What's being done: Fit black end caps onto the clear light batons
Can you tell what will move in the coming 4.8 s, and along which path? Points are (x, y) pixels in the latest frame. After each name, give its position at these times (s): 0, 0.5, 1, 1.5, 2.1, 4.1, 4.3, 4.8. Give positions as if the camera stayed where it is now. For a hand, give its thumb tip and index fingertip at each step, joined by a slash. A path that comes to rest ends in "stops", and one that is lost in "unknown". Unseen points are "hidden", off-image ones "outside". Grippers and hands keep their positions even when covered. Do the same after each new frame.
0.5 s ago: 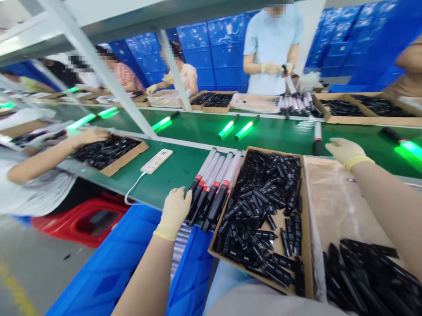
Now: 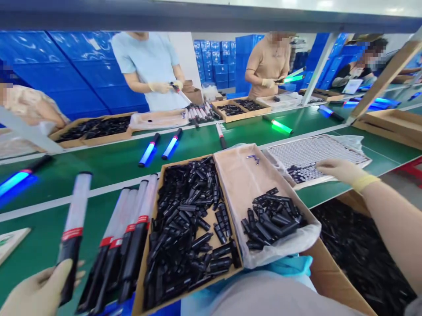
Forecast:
clear light baton with black handle: (146, 226) (214, 200) (220, 209) (224, 203) (228, 197) (234, 200) (234, 203) (205, 221)
small blue battery: hidden (309, 167) (233, 241) (232, 237) (231, 232) (242, 232) (244, 233) hidden
small blue battery: hidden hidden hidden hidden hidden hidden (311, 167) (232, 250)
right hand: (318, 168)/(318, 168) (305, 172)/(302, 168) (241, 242)/(237, 242) (248, 236)/(236, 221) (316, 166)/(318, 167) (320, 168)/(323, 170) (315, 165)/(311, 165) (229, 238)/(229, 241)

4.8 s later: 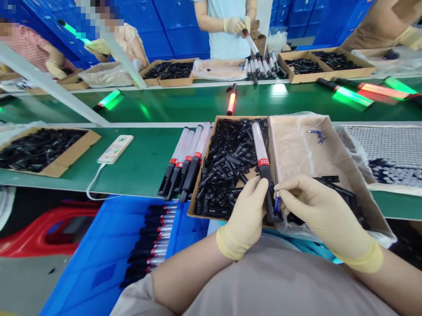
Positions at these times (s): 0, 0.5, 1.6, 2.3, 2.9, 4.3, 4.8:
clear light baton with black handle: (264, 165) (231, 162) (245, 155) (249, 154) (243, 157) (308, 87) (308, 87)
clear light baton with black handle: (173, 161) (173, 161) (173, 161) (173, 161) (173, 161) (161, 153) (261, 150)
small blue battery: (278, 202) (240, 193) hidden hidden hidden hidden hidden
left hand: (270, 177)/(276, 181) (233, 171)/(241, 176) (244, 174)/(255, 172) (242, 172)/(258, 171) (246, 175)/(254, 175) (161, 176)/(155, 180) (257, 167)/(263, 176)
right hand: (277, 191)/(274, 194) (263, 182)/(252, 178) (250, 189)/(248, 179) (255, 192)/(249, 175) (248, 188)/(255, 160) outside outside

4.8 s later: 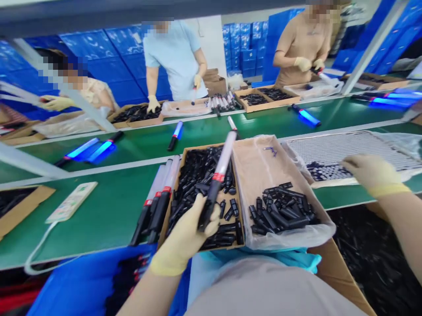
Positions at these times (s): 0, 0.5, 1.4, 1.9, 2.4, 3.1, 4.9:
clear light baton with black handle: (218, 178) (219, 179) (221, 179) (232, 181) (240, 185) (237, 188) (228, 188)
small blue battery: hidden (249, 211) (234, 209) (242, 210) (252, 219) hidden hidden
small blue battery: hidden hidden hidden hidden (272, 215) (247, 214) (235, 214)
right hand: (340, 162)/(341, 167) (255, 214)/(254, 216) (342, 167)/(338, 169) (347, 172)/(342, 175) (271, 196)/(272, 199) (273, 207)/(261, 197) (331, 169)/(333, 170)

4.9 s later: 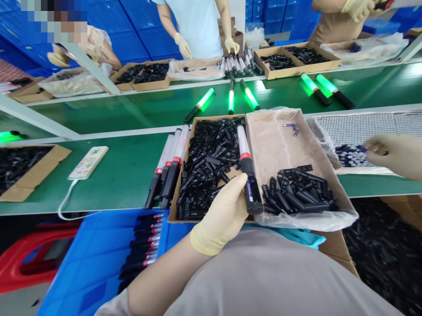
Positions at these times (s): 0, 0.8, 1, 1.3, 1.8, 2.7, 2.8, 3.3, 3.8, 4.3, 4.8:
clear light baton with black handle: (247, 162) (202, 167) (179, 160) (170, 167) (177, 165) (182, 167) (192, 170) (195, 167) (202, 162) (200, 160) (203, 158)
black plastic cover cap: hidden hidden hidden (233, 187) (265, 179) hidden hidden hidden hidden hidden hidden
black plastic cover cap: hidden hidden hidden hidden hidden (248, 176) (250, 176) (242, 194) (230, 194) (230, 193) (224, 191)
small blue battery: (364, 149) (225, 192) (204, 183) (196, 185) (203, 188) (210, 189) (219, 191) (224, 192) hidden hidden hidden
left hand: (248, 172)/(256, 176) (229, 178)/(231, 184) (197, 167)/(203, 173) (188, 170)/(193, 174) (195, 172)/(204, 173) (203, 175)/(210, 179) (213, 176)/(221, 182) (218, 176)/(226, 181) (223, 177)/(233, 180) stops
right hand: (364, 154)/(367, 155) (245, 202)/(226, 201) (236, 189)/(225, 183) (238, 203)/(235, 204) (267, 183)/(261, 175) (243, 171)/(242, 162) (250, 171)/(249, 163) (245, 195)/(239, 184) (231, 190)/(226, 180) (234, 188)/(227, 178) (230, 190)/(226, 162)

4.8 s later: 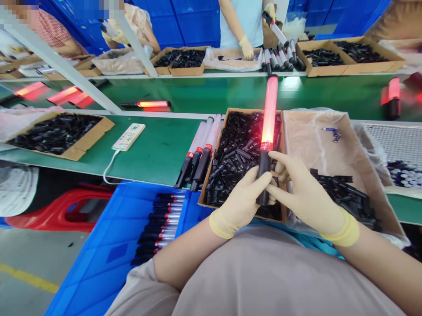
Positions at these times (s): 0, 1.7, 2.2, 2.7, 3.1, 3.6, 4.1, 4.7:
clear light baton with black handle: (267, 143) (386, 87) stops
clear light baton with black handle: (190, 154) (196, 131) (297, 158) (297, 157) (289, 158) (276, 151) (282, 151) (303, 160)
small blue battery: hidden hidden hidden (353, 196) (295, 196) (285, 180) (280, 186) (308, 202)
left hand: (270, 168)/(275, 175) (202, 161)/(200, 154) (290, 175)/(285, 176) (295, 163)/(298, 170) (289, 162)/(297, 166) (272, 158)/(282, 161) (274, 158)/(283, 157) (300, 169)/(305, 169)
right hand: (270, 182)/(269, 154) outside outside (354, 210)/(348, 203) (307, 200)/(304, 199) (295, 223)/(283, 196) outside (417, 170)/(409, 173)

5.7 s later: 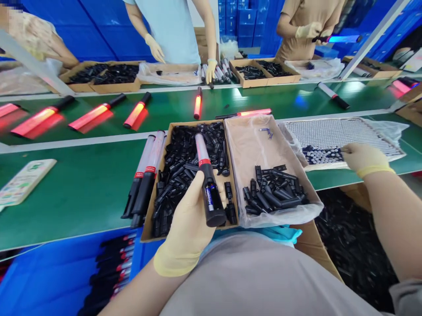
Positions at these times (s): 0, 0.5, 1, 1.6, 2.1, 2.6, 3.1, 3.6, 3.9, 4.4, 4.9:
clear light baton with black handle: (206, 171) (191, 173) (197, 177) (189, 180) (142, 179) (145, 176) (156, 182) (187, 171) (184, 170) (185, 165) (171, 144)
black plastic cover cap: hidden hidden hidden hidden hidden hidden (213, 186) (197, 201) (196, 210) (196, 208) hidden
small blue battery: (209, 199) (199, 198) (208, 203) hidden hidden hidden hidden hidden hidden hidden hidden
small blue battery: hidden hidden (314, 147) (202, 213) (166, 199) (166, 196) (173, 210) (196, 212) hidden hidden hidden
left hand: (203, 170)/(217, 172) (189, 173)/(202, 172) (197, 176)/(206, 179) (196, 183)/(206, 184) (144, 179)/(153, 178) (147, 178)/(155, 175) (158, 186)/(171, 185) (187, 182)/(201, 181) (185, 180)/(200, 179) (179, 181)/(201, 186) (181, 170)/(185, 159)

